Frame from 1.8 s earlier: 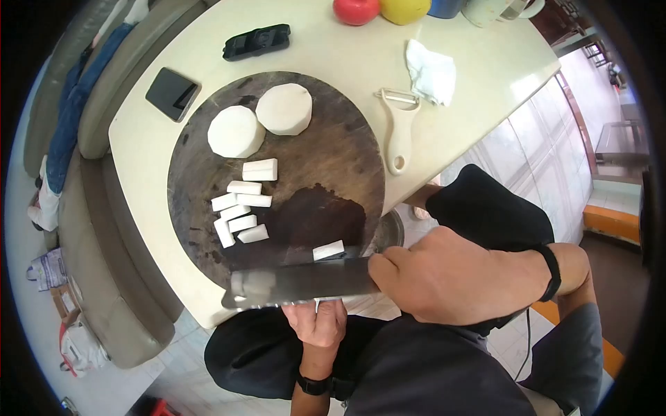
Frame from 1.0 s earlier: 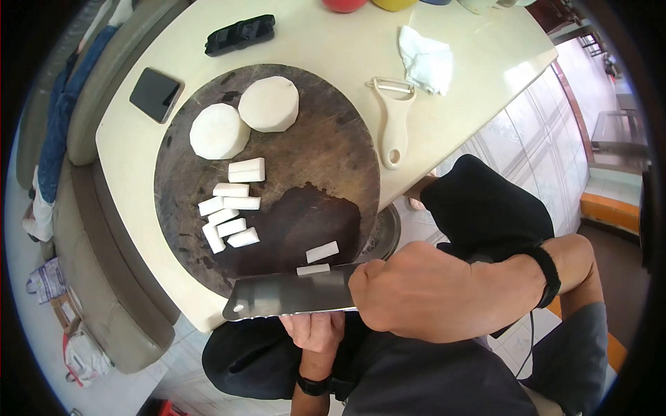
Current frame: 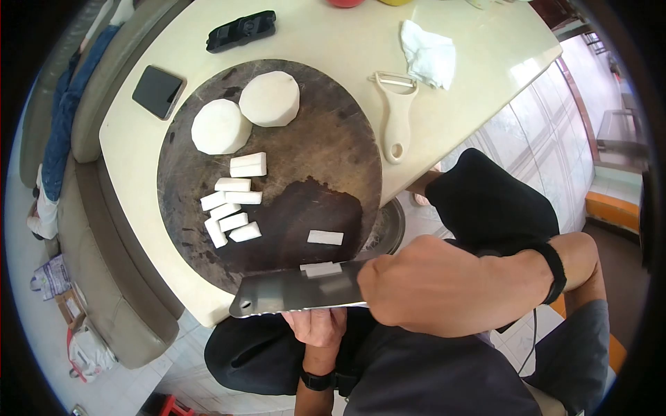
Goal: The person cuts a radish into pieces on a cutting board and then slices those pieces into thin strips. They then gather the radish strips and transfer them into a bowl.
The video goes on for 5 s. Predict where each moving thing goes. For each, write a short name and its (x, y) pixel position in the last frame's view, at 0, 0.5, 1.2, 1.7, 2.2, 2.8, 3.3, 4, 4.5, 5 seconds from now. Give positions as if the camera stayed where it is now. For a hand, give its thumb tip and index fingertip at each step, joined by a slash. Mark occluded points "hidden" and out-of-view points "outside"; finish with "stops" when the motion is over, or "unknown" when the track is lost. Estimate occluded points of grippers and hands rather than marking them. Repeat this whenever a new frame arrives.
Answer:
steel cleaver with black handle: (310, 289) (313, 285) (312, 291) (301, 265) (313, 278) (299, 239) (299, 275) (321, 197) (311, 251) (326, 312)
left hand: (331, 287)/(322, 280) (323, 281)/(324, 279) (321, 285)/(323, 284) (325, 275)/(324, 268) (325, 278)/(323, 270) (266, 283)/(266, 238) (271, 298)/(268, 255) (286, 260)/(281, 246) (293, 301)/(295, 292) (324, 310)/(327, 301)
right hand: (395, 302)/(393, 288) (416, 288)/(415, 277) (409, 295)/(402, 280) (396, 274)/(391, 267) (410, 286)/(406, 272) (388, 282)/(413, 290) (382, 303)/(403, 308) (383, 245)/(391, 254) (383, 281)/(408, 287) (412, 317)/(413, 308)

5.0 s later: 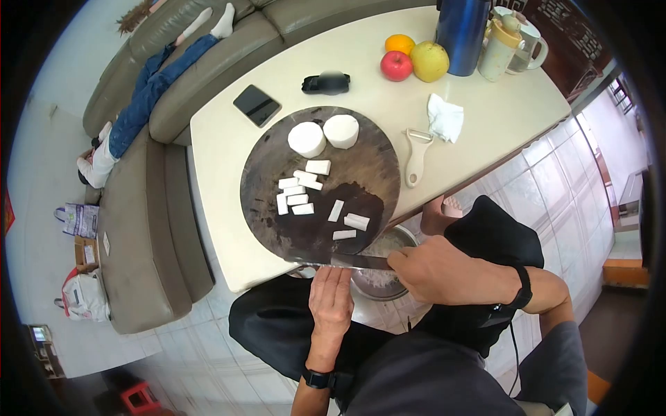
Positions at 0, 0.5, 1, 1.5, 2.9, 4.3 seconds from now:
steel cleaver with black handle: (347, 260) (347, 269) (328, 266) (340, 267) (354, 222) (372, 220)
left hand: (342, 281)/(347, 269) (341, 282)/(344, 269) (344, 282)/(345, 272) (344, 279)/(343, 271) (339, 267)/(334, 257) (359, 258)/(358, 247)
right hand: (407, 279)/(408, 270) (414, 283)/(410, 267) (391, 281)/(384, 267) (408, 281)/(401, 265) (411, 249)/(418, 247) (429, 253)/(431, 245)

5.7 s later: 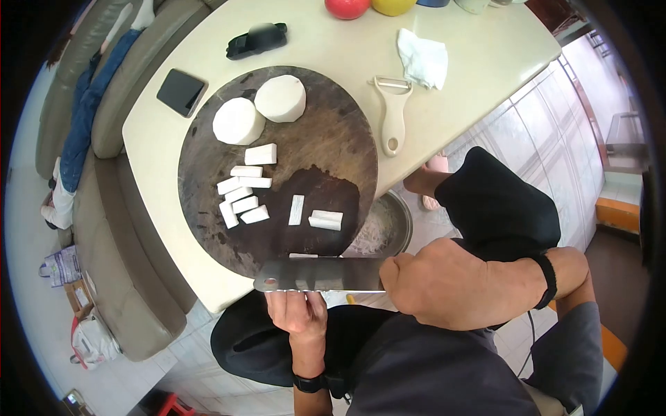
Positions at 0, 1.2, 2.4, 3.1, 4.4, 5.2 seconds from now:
steel cleaver with black handle: (328, 275) (297, 271) (292, 265) (304, 270) (281, 262) (318, 236)
left hand: (302, 277)/(298, 265) (300, 276)/(298, 264) (303, 272)/(302, 269) (303, 274)/(301, 270) (261, 278)/(263, 250) (317, 274)/(313, 263)
right hand: (412, 292)/(411, 279) (378, 295)/(376, 281) (368, 290)/(363, 271) (388, 289)/(374, 275) (356, 294)/(383, 303) (387, 266)/(401, 259)

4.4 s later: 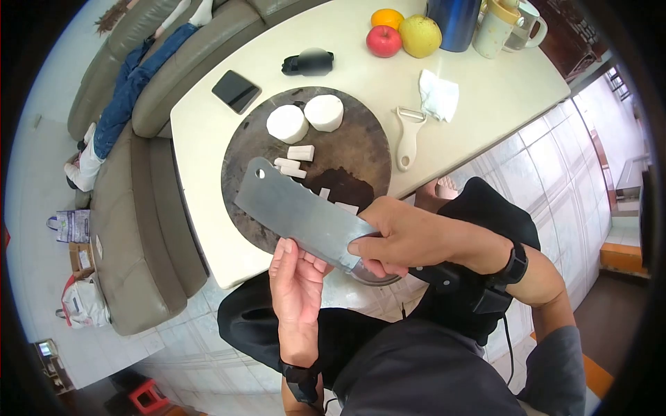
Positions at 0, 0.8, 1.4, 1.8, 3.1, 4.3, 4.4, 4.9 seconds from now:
steel cleaver with black handle: (310, 218) (339, 212) (344, 225) (352, 231) (342, 235) (338, 227) (335, 235) (337, 248)
left hand: (287, 241)/(293, 220) (330, 255)/(329, 242) (338, 252)/(332, 233) (339, 251)/(332, 233) (335, 256)/(328, 240) (335, 256)/(328, 243) stops
right hand: (363, 251)/(383, 268) (389, 242)/(401, 242) (408, 255)/(408, 245) (411, 263)/(414, 256) (406, 265)/(406, 255) (402, 260)/(404, 253) (408, 261)/(409, 254) (404, 273)/(403, 265)

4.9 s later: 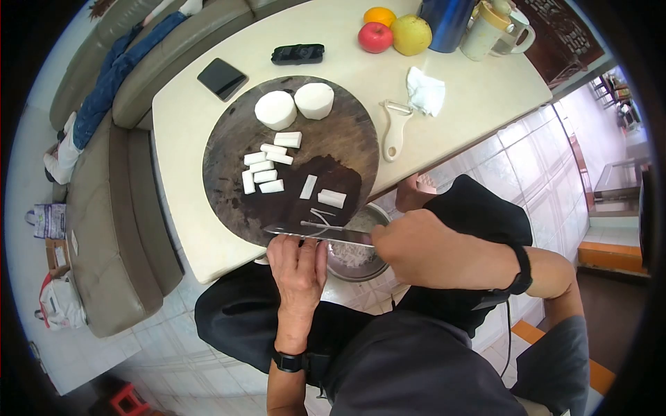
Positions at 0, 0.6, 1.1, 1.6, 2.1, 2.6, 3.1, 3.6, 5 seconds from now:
steel cleaver with black handle: (326, 235) (323, 235) (304, 220) (310, 226) (317, 244) (299, 245) (327, 231) (362, 267) (350, 279)
bunch of thin radish strips: (321, 222) (319, 221) (318, 220) (315, 223) (315, 223) (314, 223) (316, 240) (317, 257) (303, 251)
left hand: (322, 245)/(314, 235) (315, 247)/(310, 236) (314, 248)/(311, 235) (306, 251)/(304, 241) (306, 253)/(303, 244) (305, 255)/(303, 248) (294, 262)/(281, 248) (326, 272)/(320, 253) (280, 258)/(291, 246)
right hand: (395, 260)/(393, 252) (395, 260)/(392, 252) (366, 249)/(369, 245) (377, 253)/(379, 249) (387, 265)/(384, 256) (369, 265)/(364, 256) (376, 275)/(396, 283) (402, 304)/(415, 316) (398, 302)/(405, 297)

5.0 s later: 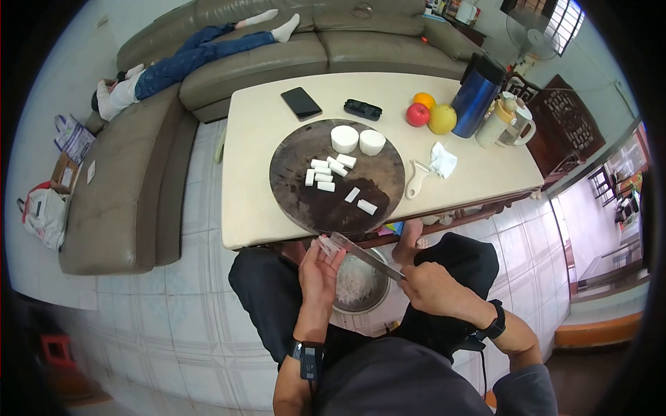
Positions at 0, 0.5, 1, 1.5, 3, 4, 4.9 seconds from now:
steel cleaver with black handle: (371, 260) (412, 262) (423, 261) stops
white radish slice: (365, 209) (365, 209) (365, 209) (369, 211) (362, 214) (348, 221) (353, 224)
bunch of thin radish strips: (329, 246) (344, 264) hidden hidden hidden hidden hidden
left hand: (313, 241)/(323, 237) (344, 263)/(345, 256) (354, 267)/(354, 263) (378, 218)/(374, 202) (372, 216)/(369, 209) (354, 225)/(348, 211) (355, 201)/(364, 191)
right hand: (405, 284)/(410, 284) (431, 293)/(437, 306) (439, 289)/(441, 299) (435, 286)/(438, 297) (439, 287)/(443, 299) (435, 291)/(440, 301) (437, 292)/(442, 302)

